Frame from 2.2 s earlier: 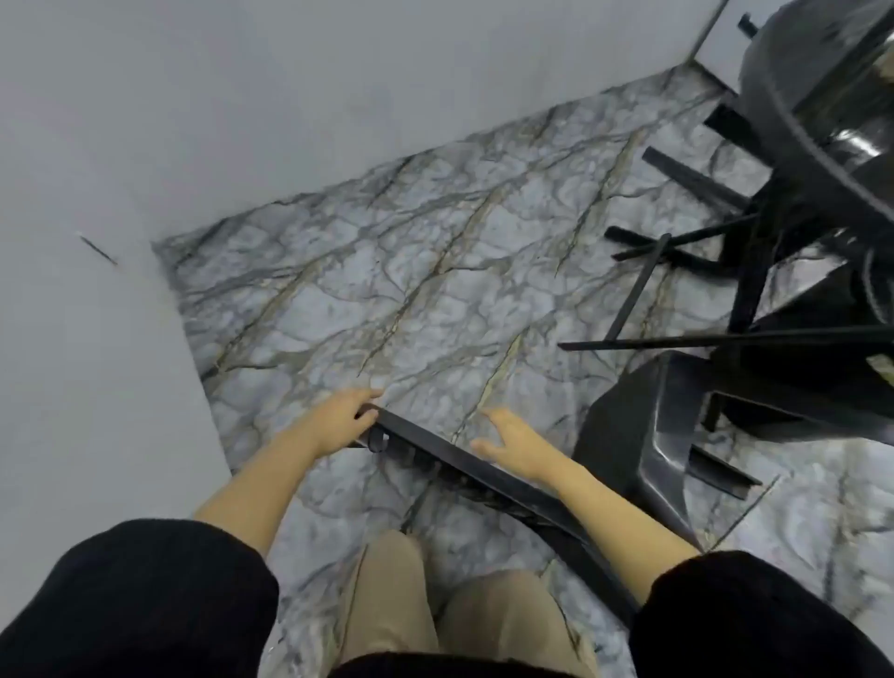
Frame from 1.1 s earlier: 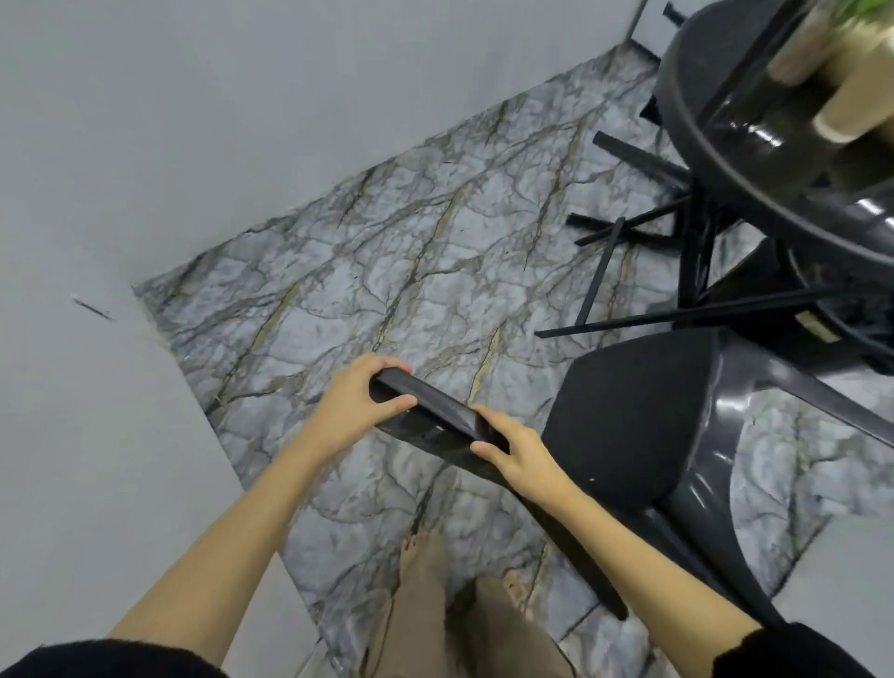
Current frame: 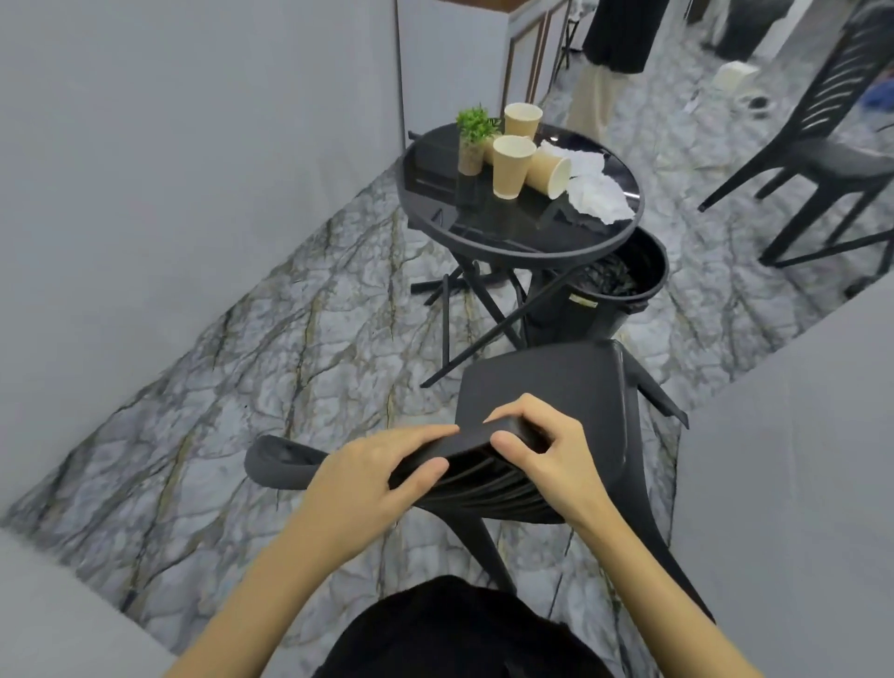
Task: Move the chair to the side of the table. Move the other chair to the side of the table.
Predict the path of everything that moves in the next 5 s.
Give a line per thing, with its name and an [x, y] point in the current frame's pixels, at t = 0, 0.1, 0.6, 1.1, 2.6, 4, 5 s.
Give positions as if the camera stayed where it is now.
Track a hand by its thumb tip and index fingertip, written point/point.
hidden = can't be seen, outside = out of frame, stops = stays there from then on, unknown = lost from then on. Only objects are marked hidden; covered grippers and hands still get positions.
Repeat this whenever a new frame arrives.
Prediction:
black plastic chair: [524, 440] [520, 439] [473, 420] [454, 434] [556, 440] [549, 401] [458, 415]
left hand: [456, 468]/[467, 419] [431, 460]/[449, 413] [357, 425]/[370, 394] [416, 458]/[431, 427] [480, 380]/[484, 382] [483, 375]/[491, 379] [228, 307]/[223, 297]
right hand: [488, 431]/[483, 427] [485, 429]/[477, 426] [418, 401]/[415, 406] [494, 415]/[474, 419] [835, 439]/[821, 440] [740, 350]/[737, 361] [316, 291]/[327, 276]

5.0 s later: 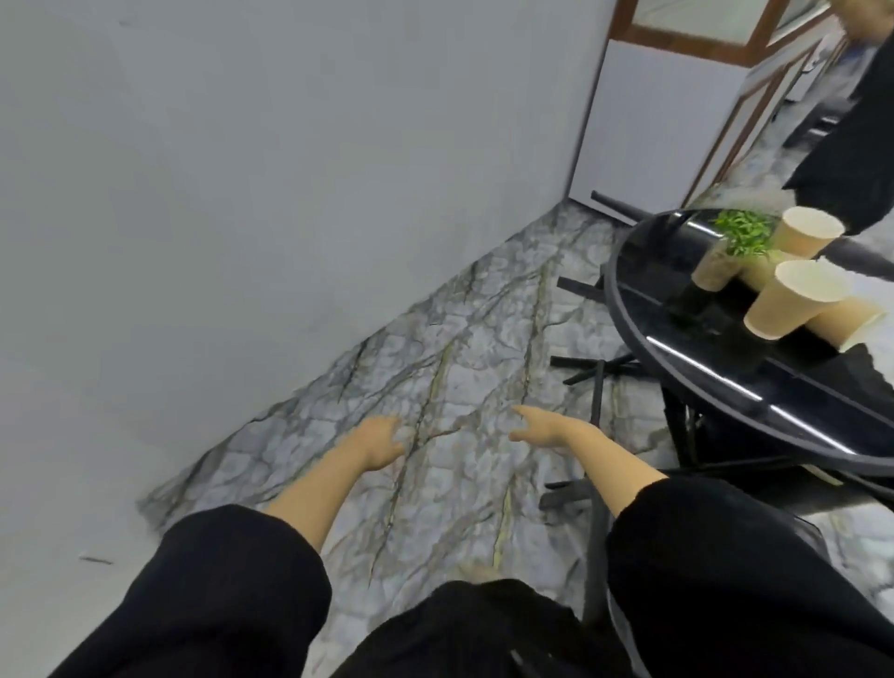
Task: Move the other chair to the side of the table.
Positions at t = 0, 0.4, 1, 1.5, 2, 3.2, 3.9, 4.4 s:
black plastic chair: [601, 291] [601, 291] [601, 291] [601, 291] [601, 291] [601, 291] [654, 330] [647, 334]
left hand: [407, 439]/[398, 414] [421, 315]/[422, 308] [468, 184]/[468, 189] [530, 127]/[531, 130] [603, 100]/[607, 107] [799, 165]/[807, 177] [830, 242]/[843, 250] [838, 256]/[844, 262]
right hand: [506, 432]/[515, 404] [496, 313]/[509, 303] [514, 194]/[524, 196] [562, 140]/[572, 145] [625, 119]/[637, 130] [772, 172]/[781, 189] [806, 236]/[816, 252] [811, 248]/[821, 261]

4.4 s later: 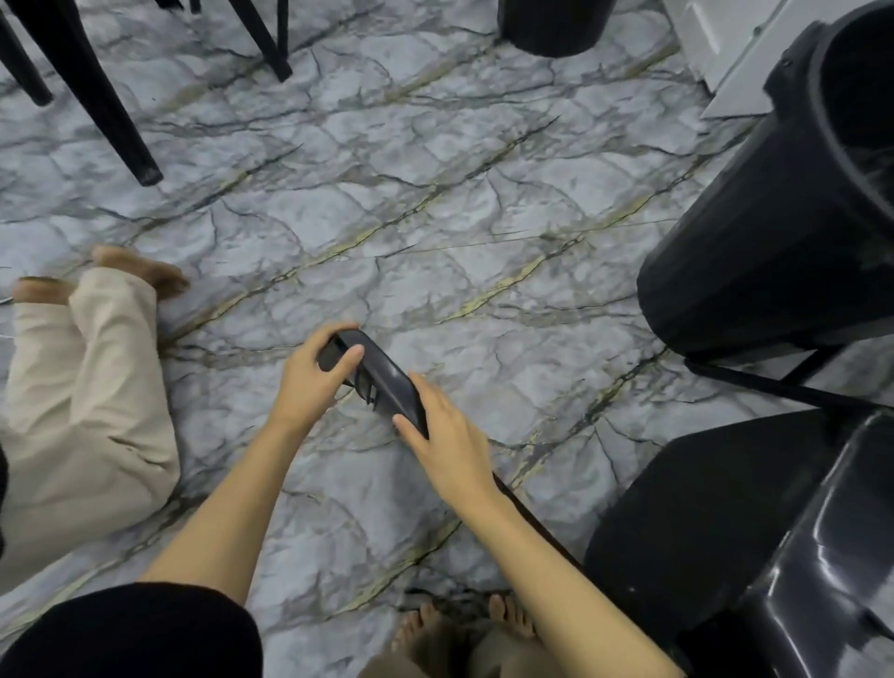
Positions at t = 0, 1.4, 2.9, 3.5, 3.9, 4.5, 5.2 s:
black plastic chair: [670, 545] outside outside outside outside outside outside

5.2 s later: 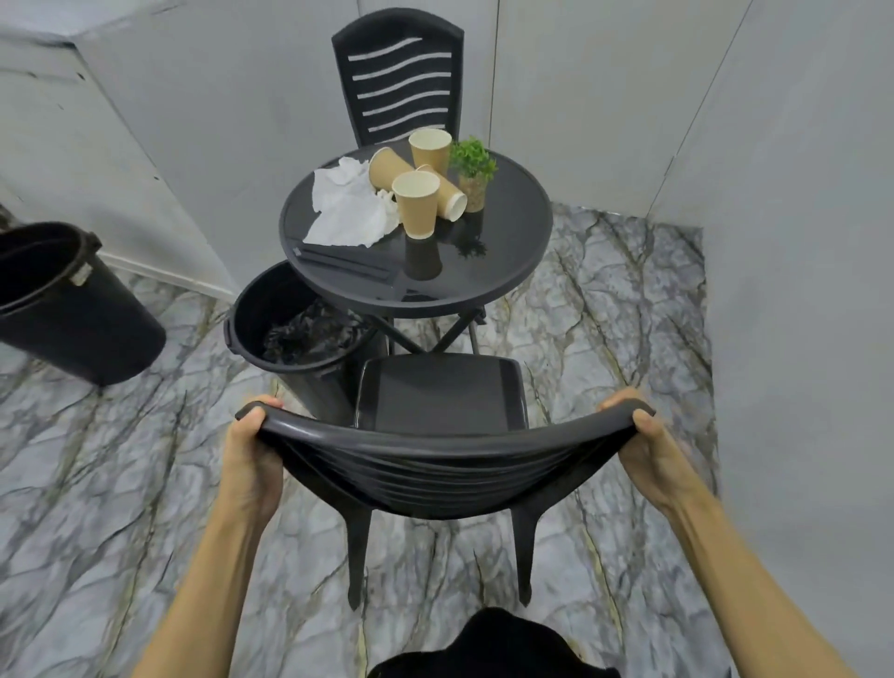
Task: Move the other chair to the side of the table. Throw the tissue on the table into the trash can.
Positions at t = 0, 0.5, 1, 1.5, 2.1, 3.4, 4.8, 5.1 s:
black plastic chair: [440, 447] [444, 480] [412, 489] stops
left hand: [265, 413]/[283, 409] [272, 493]/[287, 480] [203, 470]/[235, 459] [144, 549]/[120, 526] [66, 386]/[61, 376] [263, 161]/[287, 155] [323, 169]/[329, 167] [341, 168]/[355, 171]
right hand: [630, 412]/[610, 417] [630, 469]/[605, 458] [469, 433]/[462, 427] [237, 464]/[247, 425] [136, 343]/[155, 321] [279, 180]/[302, 177] [314, 194]/[323, 186] [329, 181]/[338, 178]

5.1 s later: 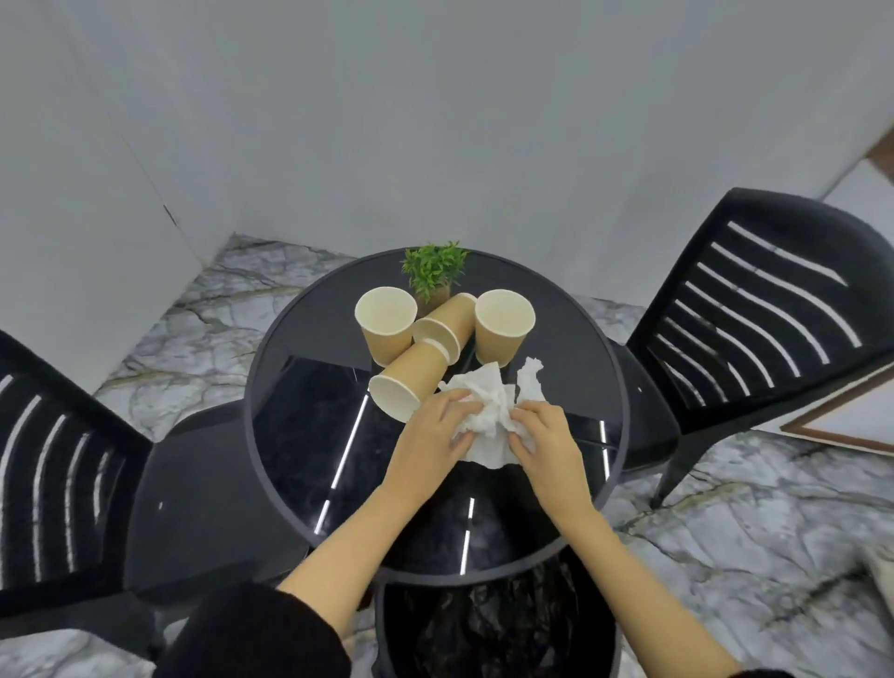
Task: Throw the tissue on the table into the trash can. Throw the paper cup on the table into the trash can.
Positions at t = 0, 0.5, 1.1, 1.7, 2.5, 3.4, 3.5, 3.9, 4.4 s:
white tissues: [489, 410] [514, 418] [560, 486] [524, 612] [514, 607] [498, 597] stops
brown paper cup: [501, 327] [501, 327] [501, 327] [501, 327] [501, 327] [499, 323] [500, 324] [504, 331] [521, 380]
brown paper cup: [407, 380] [407, 380] [407, 380] [407, 380] [407, 380] [407, 380] [407, 380] [409, 379] [432, 405]
left hand: [471, 423]/[475, 400] [477, 415]/[479, 385] [533, 521]/[536, 504] outside/[552, 657] [553, 646]/[548, 597] [412, 433]/[402, 400] [405, 435]/[395, 405] [425, 407]/[415, 409] [450, 443]/[442, 456]
right hand: [509, 433]/[507, 415] [500, 413]/[499, 401] [566, 512]/[559, 516] [581, 662]/[568, 649] [572, 619]/[551, 587] [489, 371]/[477, 348] [492, 354]/[483, 331] [504, 361]/[499, 341] [554, 413]/[553, 417]

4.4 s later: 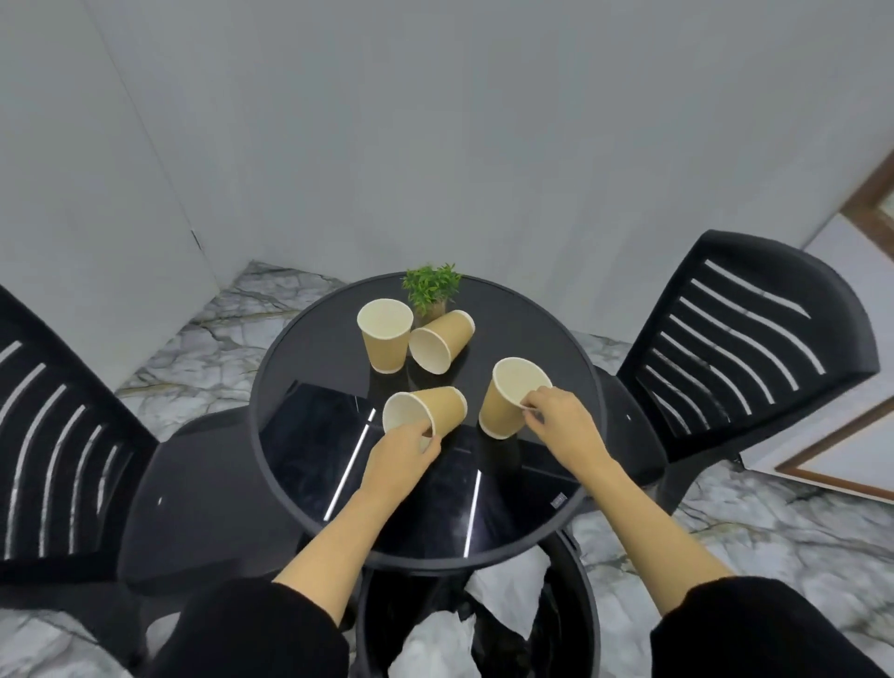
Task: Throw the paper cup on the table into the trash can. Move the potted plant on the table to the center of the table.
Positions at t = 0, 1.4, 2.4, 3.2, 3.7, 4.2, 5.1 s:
brown paper cup: [386, 334] [386, 334] [391, 337] [426, 399] [463, 520] [440, 675] [440, 675]
brown paper cup: [511, 397] [503, 648] stops
brown paper cup: [425, 412] [466, 654] stops
brown paper cup: [441, 341] [441, 341] [441, 346] [487, 416] [549, 562] [494, 674] [494, 674]
left hand: [435, 433]/[427, 445] [505, 565]/[508, 540] [393, 345]/[399, 325] [436, 401]/[433, 393] [523, 633]/[520, 615] [515, 642]/[514, 591] [384, 443]/[370, 415]
right hand: [531, 412]/[531, 416] [560, 544]/[545, 523] [438, 346]/[438, 318] [504, 388]/[492, 386] [595, 586]/[574, 578] [562, 594]/[549, 562] [450, 412]/[452, 376]

